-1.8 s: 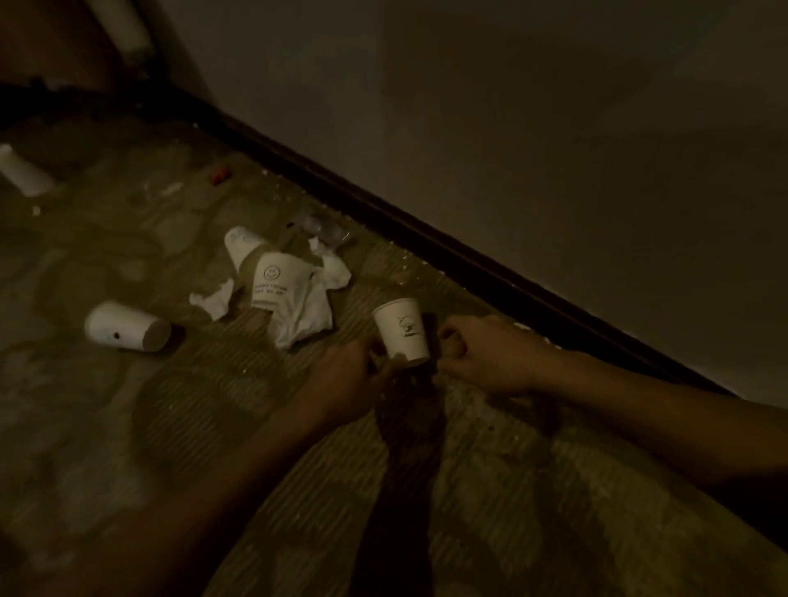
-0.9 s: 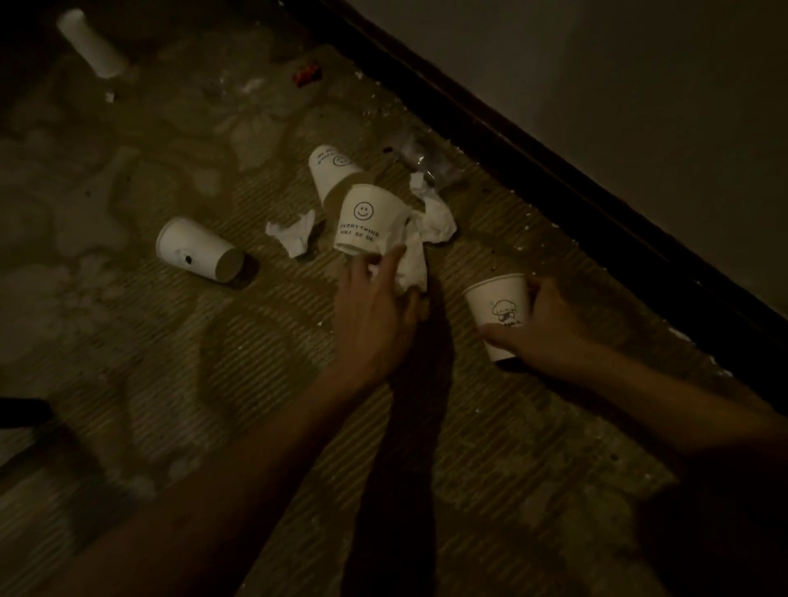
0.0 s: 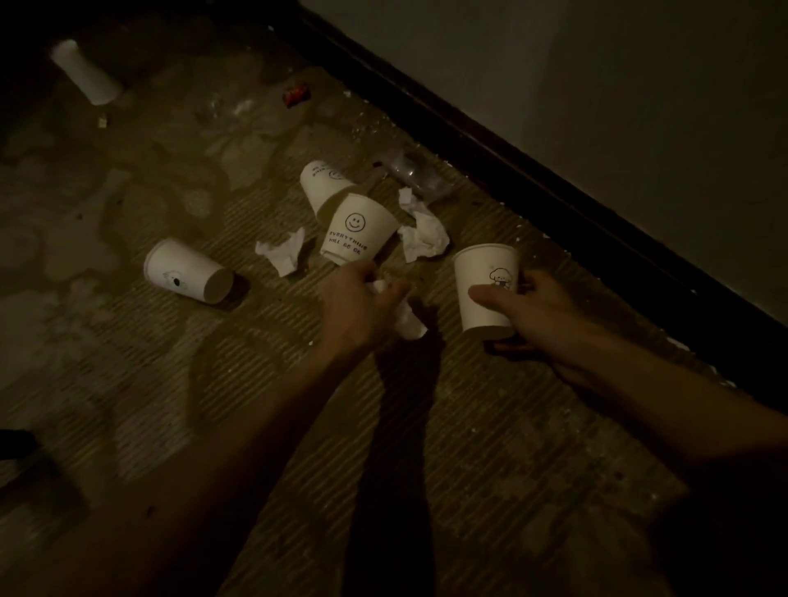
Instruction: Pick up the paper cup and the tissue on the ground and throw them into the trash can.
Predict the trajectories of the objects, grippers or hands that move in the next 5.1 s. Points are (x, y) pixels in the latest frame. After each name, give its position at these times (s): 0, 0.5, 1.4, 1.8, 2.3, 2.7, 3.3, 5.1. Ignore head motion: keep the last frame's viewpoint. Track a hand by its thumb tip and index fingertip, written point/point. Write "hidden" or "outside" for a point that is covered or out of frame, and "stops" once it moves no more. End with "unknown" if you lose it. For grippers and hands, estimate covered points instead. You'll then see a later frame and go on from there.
paper cup with cartoon drawing: (488, 291) (503, 261) (508, 252) (477, 231) (407, 250) (369, 273) (387, 246) hidden
large white tissue: (405, 318) hidden hidden (387, 282) (359, 332) (353, 327) (359, 292) hidden
twisted white tissue: (422, 229) (426, 222) (390, 241) (366, 253) (346, 312) hidden hidden hidden
clear plastic wrapper: (416, 175) (416, 175) (409, 208) (403, 232) (363, 291) hidden hidden hidden
small white tissue: (282, 252) (282, 252) (282, 252) (282, 252) (282, 252) (282, 252) (294, 239) hidden
left hand: (406, 276)/(390, 285) (443, 250)/(428, 221) (448, 205)/(444, 207) (358, 186)/(396, 224) (339, 248)/(377, 263) (281, 264)/(329, 271) (291, 239)/(286, 222) unknown
right hand: (467, 289)/(495, 276) (483, 264)/(526, 233) (491, 252)/(514, 238) (495, 212)/(452, 228) (425, 232)/(380, 243) (366, 265)/(336, 277) (382, 233)/(363, 251) unknown

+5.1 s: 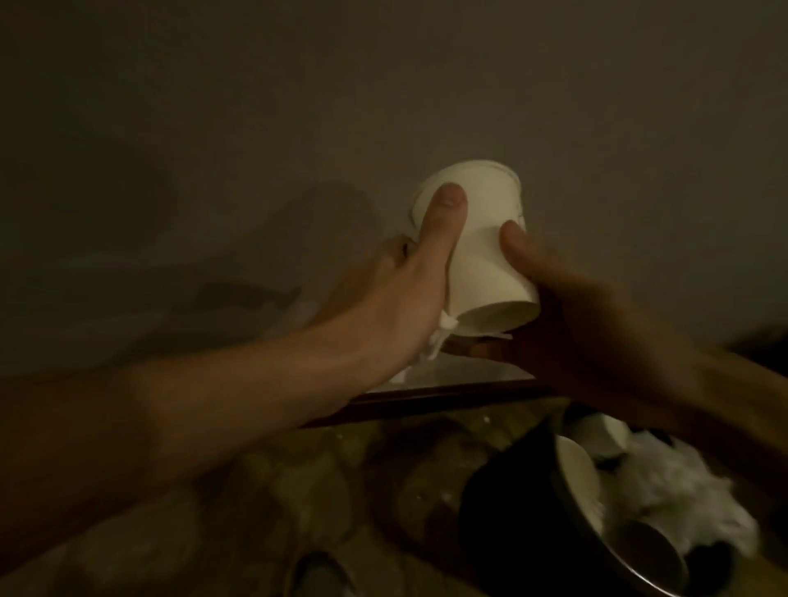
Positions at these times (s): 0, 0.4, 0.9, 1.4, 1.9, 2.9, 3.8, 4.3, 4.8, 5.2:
paper cup with cartoon drawing: (478, 246) (713, 427) (647, 462) (607, 447) stops
left hand: (460, 182)/(467, 274) (700, 401)/(665, 391) (638, 463)/(625, 447) (640, 403)/(624, 417) outside outside outside unknown
right hand: (499, 238)/(438, 240) (757, 416)/(733, 376) (665, 482)/(653, 444) (696, 392)/(676, 385) (93, 450)/(106, 423) outside outside unknown

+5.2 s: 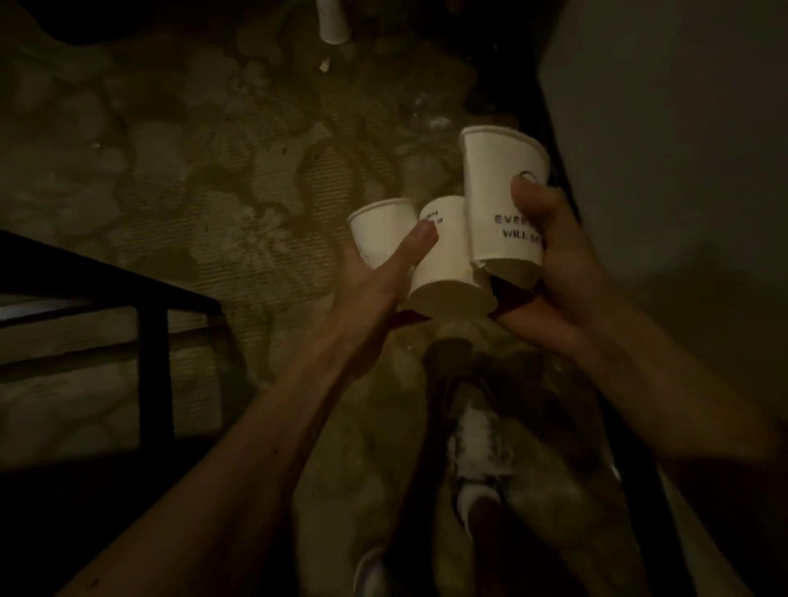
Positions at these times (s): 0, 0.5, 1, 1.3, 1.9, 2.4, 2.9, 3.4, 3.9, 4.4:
dented smiley paper cup: (506, 203) hidden hidden hidden hidden outside outside outside hidden hidden
smiley paper cup: (448, 259) outside hidden hidden outside outside outside outside outside hidden
paper cup with koala print: (384, 234) hidden hidden hidden hidden outside outside outside hidden hidden

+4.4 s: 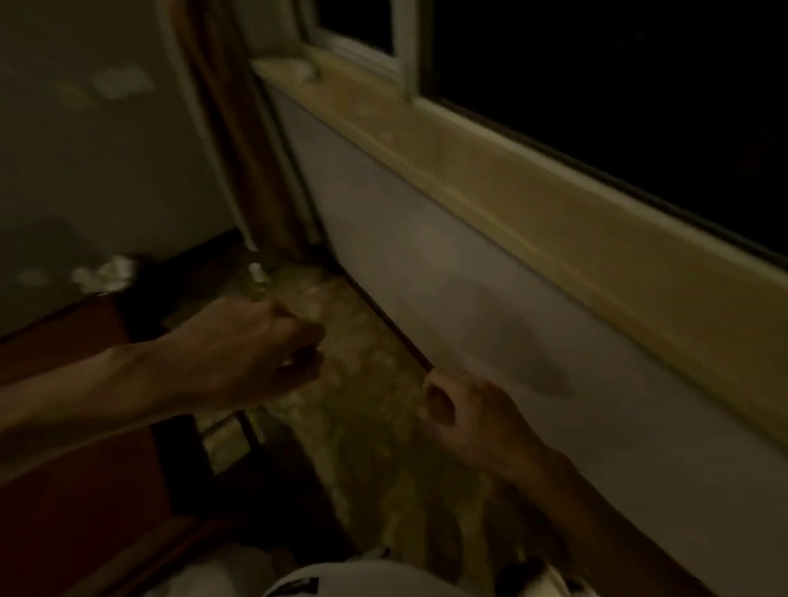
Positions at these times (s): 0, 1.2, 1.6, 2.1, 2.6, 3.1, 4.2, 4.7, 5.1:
red candy wrapper: (326, 285) (326, 285) (326, 285) (324, 285) (296, 292) (240, 290) hidden hidden (137, 238)
smiley paper cup: (257, 272) (257, 272) (257, 272) (257, 272) (257, 272) (251, 272) (271, 283) (259, 282) (165, 233)
left hand: (317, 365)/(291, 370) (231, 238)/(233, 245) (270, 257)/(271, 260) (315, 285)/(317, 283) (295, 286)/(300, 288) (240, 283)/(247, 287) (261, 291)/(259, 294) (237, 290)/(235, 291) (138, 225)/(142, 225)
right hand: (421, 407)/(425, 397) (255, 240)/(258, 237) (288, 256)/(293, 254) (323, 284)/(326, 283) (305, 292)/(301, 294) (249, 274)/(242, 263) (264, 276)/(270, 273) (253, 271)/(259, 272) (157, 220)/(158, 222)

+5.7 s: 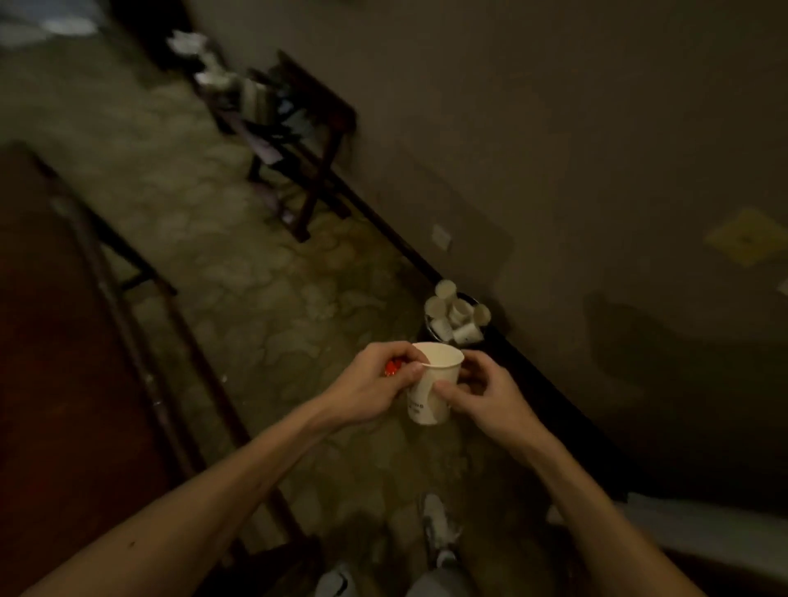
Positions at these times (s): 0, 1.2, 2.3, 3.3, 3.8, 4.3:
red candy wrapper: (393, 367) hidden hidden outside outside outside
smiley paper cup: (432, 383) hidden hidden outside outside outside

